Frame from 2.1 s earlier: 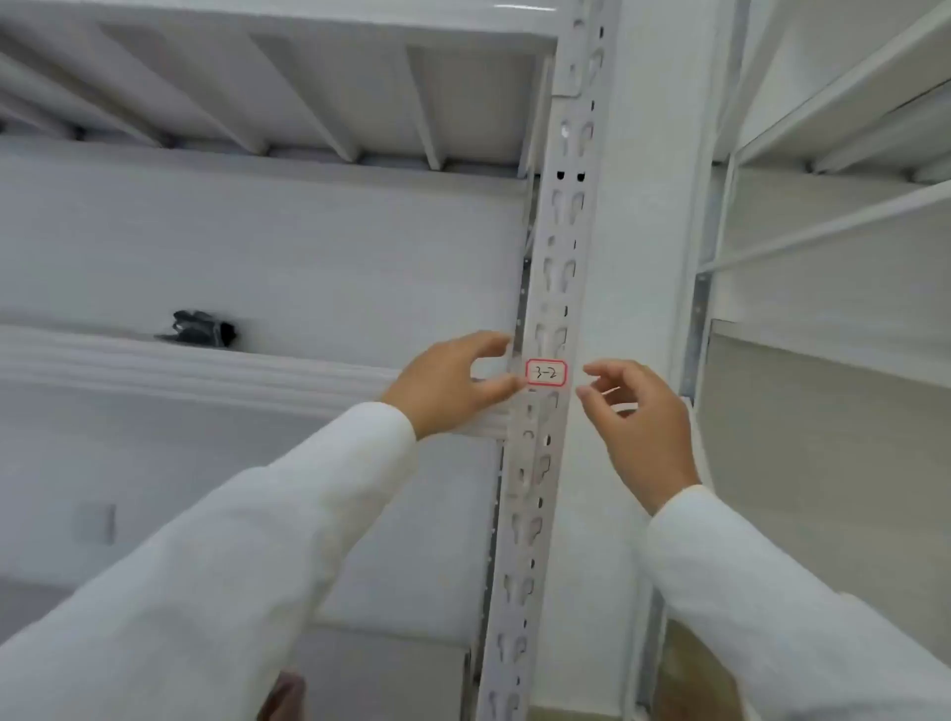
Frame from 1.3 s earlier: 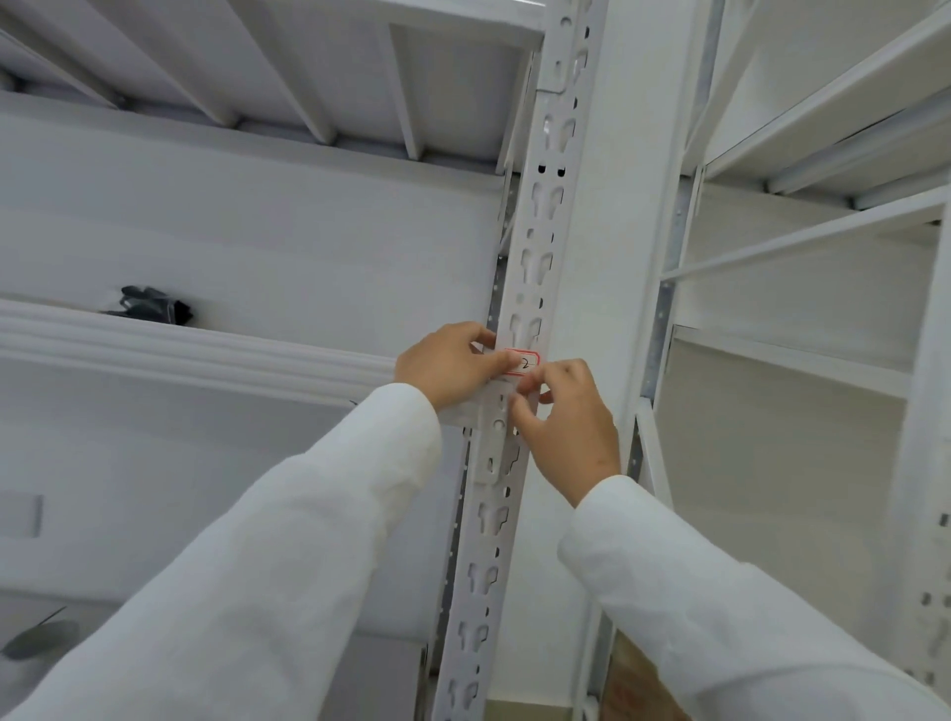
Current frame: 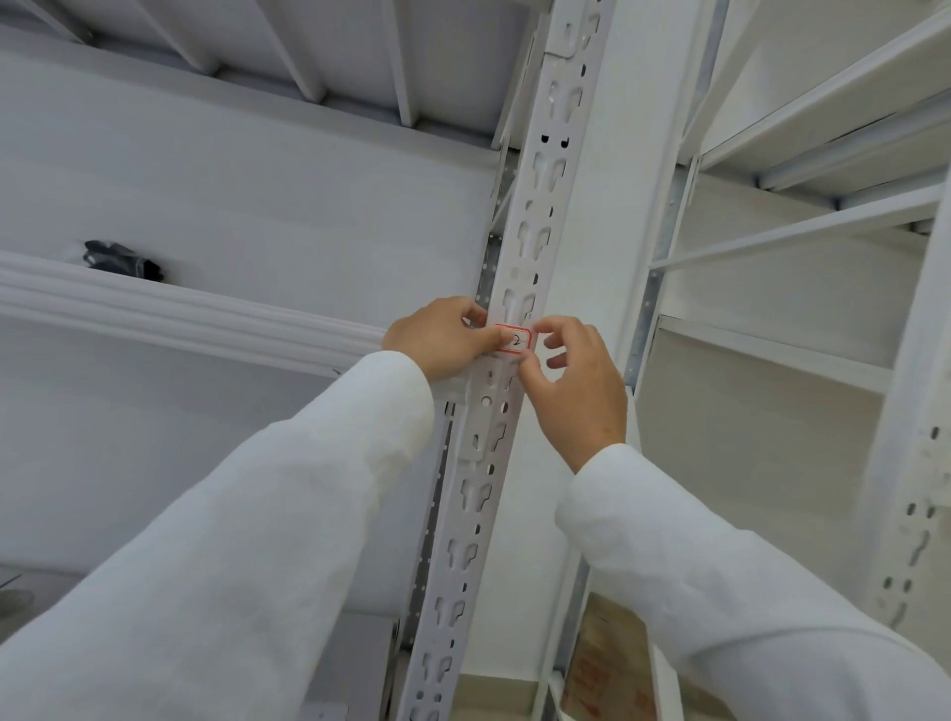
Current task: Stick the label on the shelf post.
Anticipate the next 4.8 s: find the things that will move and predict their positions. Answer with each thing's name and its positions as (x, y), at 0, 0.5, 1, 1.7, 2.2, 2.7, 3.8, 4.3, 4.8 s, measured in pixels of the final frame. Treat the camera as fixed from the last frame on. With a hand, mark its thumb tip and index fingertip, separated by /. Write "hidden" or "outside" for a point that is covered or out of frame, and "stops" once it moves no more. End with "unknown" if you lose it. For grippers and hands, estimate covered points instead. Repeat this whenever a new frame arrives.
left hand: (516, 331)/(492, 331) (517, 328)/(490, 329) (515, 330)/(490, 333) (513, 329)/(491, 332) (516, 331)/(491, 337) (517, 324)/(490, 330) (516, 348)/(495, 326) stops
right hand: (524, 346)/(527, 335) (527, 351)/(525, 330) (529, 329)/(529, 322) (546, 335)/(532, 330) (520, 331)/(519, 333) (531, 317)/(522, 327) (527, 332)/(526, 326) stops

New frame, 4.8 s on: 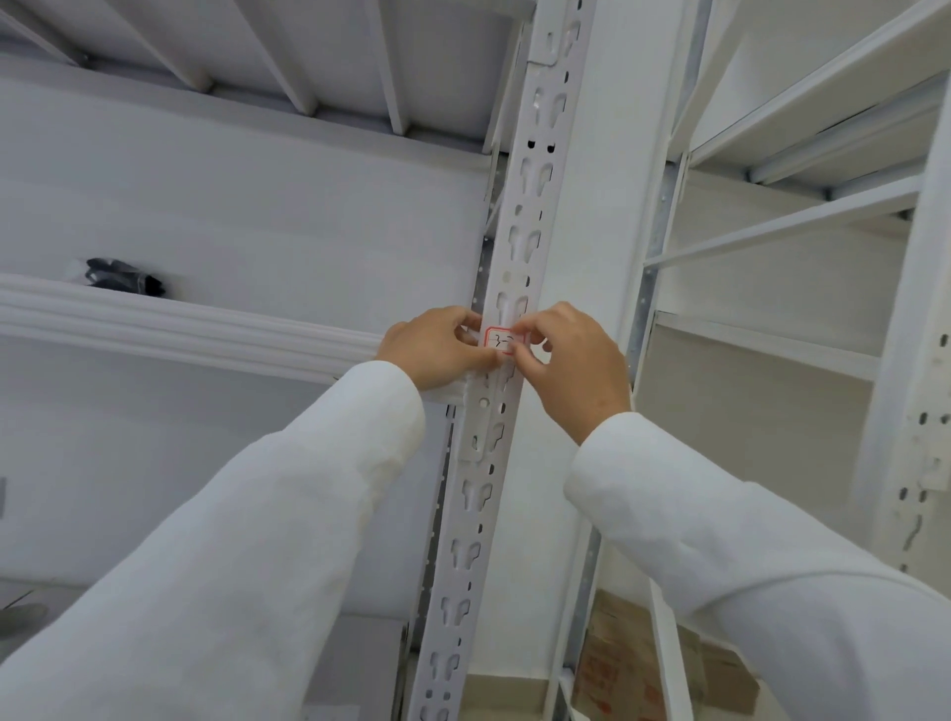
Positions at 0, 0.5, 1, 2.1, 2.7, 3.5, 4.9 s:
right hand: (515, 334)/(512, 332) (519, 343)/(515, 327) (515, 344)/(510, 335) (517, 341)/(511, 334) (515, 330)/(511, 334) (500, 333)/(489, 329) (505, 335)/(487, 325)

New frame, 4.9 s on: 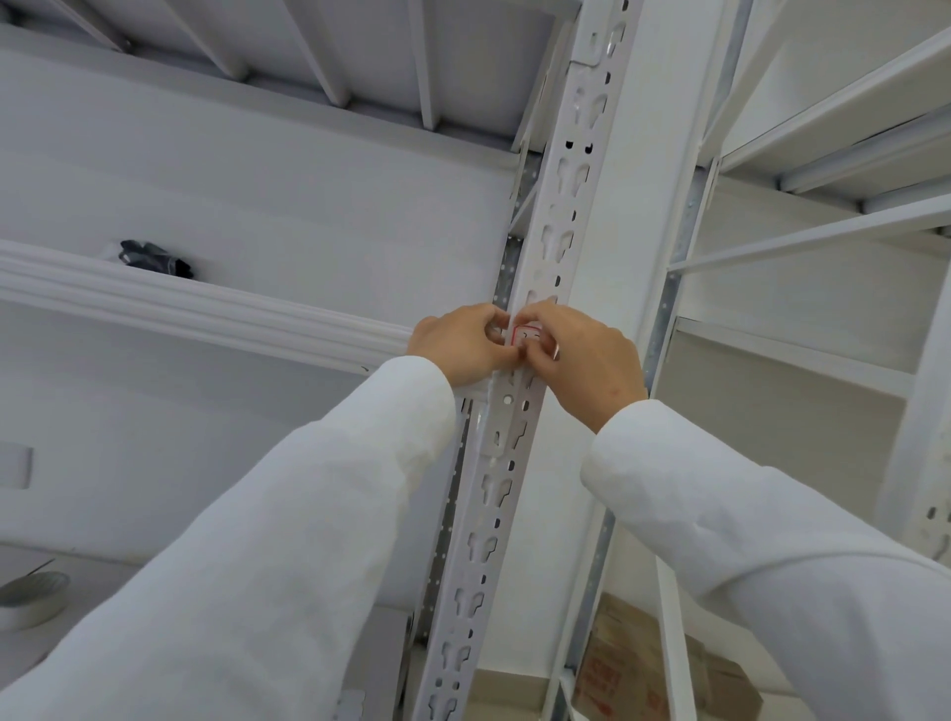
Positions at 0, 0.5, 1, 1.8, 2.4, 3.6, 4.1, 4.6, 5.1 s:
right hand: (535, 332)/(516, 322) (534, 336)/(517, 328) (533, 325)/(528, 320) (526, 340)/(532, 341) (518, 325)/(518, 319) (531, 314)/(544, 309) (514, 314)/(518, 308) (531, 300)/(530, 293) (516, 317)/(527, 310)

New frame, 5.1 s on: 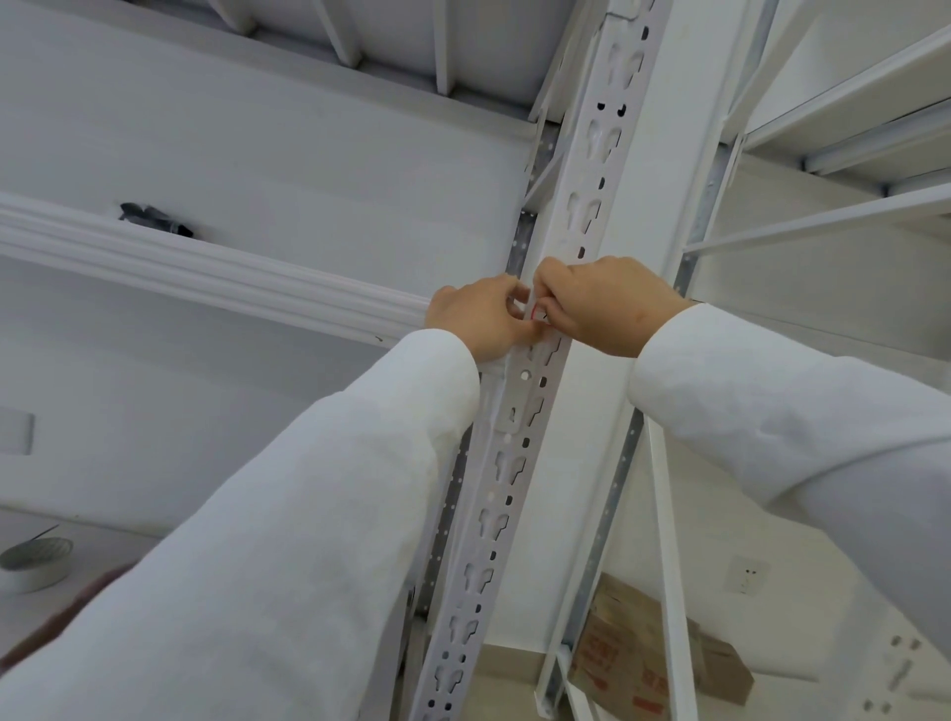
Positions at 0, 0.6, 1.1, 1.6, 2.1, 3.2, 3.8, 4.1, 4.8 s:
small white label with red border marked 3-2: (541, 312) (541, 312) (541, 312) (541, 312) (541, 312) (554, 305) (570, 308) (571, 307) (572, 314)
left hand: (551, 316)/(531, 299) (554, 317)/(531, 299) (552, 317)/(530, 302) (550, 339)/(532, 295) stops
right hand: (538, 289)/(548, 282) (541, 301)/(533, 282) (540, 291)/(538, 288) (542, 295)/(532, 286) (544, 292)/(537, 297) (546, 304)/(553, 313) (557, 308)/(553, 324) (560, 305)/(560, 325) (542, 313)/(566, 317)

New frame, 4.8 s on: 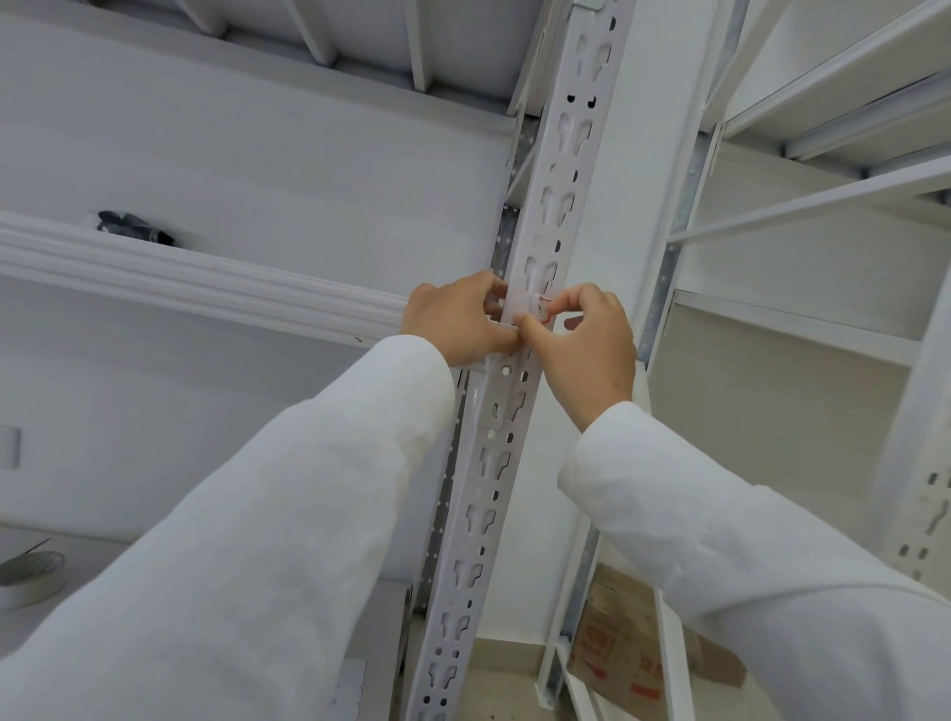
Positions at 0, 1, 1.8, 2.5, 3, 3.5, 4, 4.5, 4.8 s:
right hand: (520, 308)/(544, 310) (547, 321)/(545, 325) (550, 318)/(547, 322) (550, 323)/(551, 332) (540, 288)/(555, 307) (556, 310)/(557, 315) (530, 335)/(553, 332) (540, 320)/(547, 317) (553, 316)/(547, 322)

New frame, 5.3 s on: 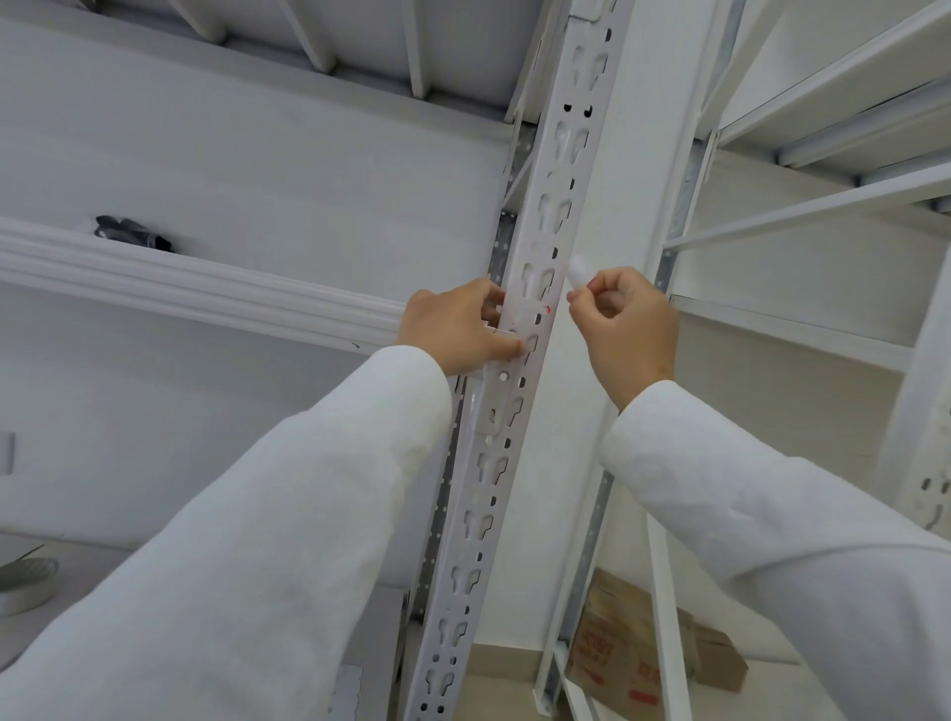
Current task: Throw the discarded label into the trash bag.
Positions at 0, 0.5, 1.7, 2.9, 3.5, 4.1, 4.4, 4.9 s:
small white label with red border marked 3-2: (578, 274) (490, 360) (157, 620) hidden hidden hidden hidden hidden
left hand: (526, 335)/(507, 298) (480, 359)/(486, 311) (76, 635)/(90, 627) (484, 335)/(480, 319) (517, 324)/(496, 324) (517, 323)/(496, 327) stops
right hand: (579, 286)/(580, 295) (499, 377)/(499, 378) (165, 639)/(157, 654) (543, 350)/(546, 359) (547, 308)/(546, 329) (551, 312)/(565, 326) (572, 327)/(553, 338) (552, 303)/(544, 310)

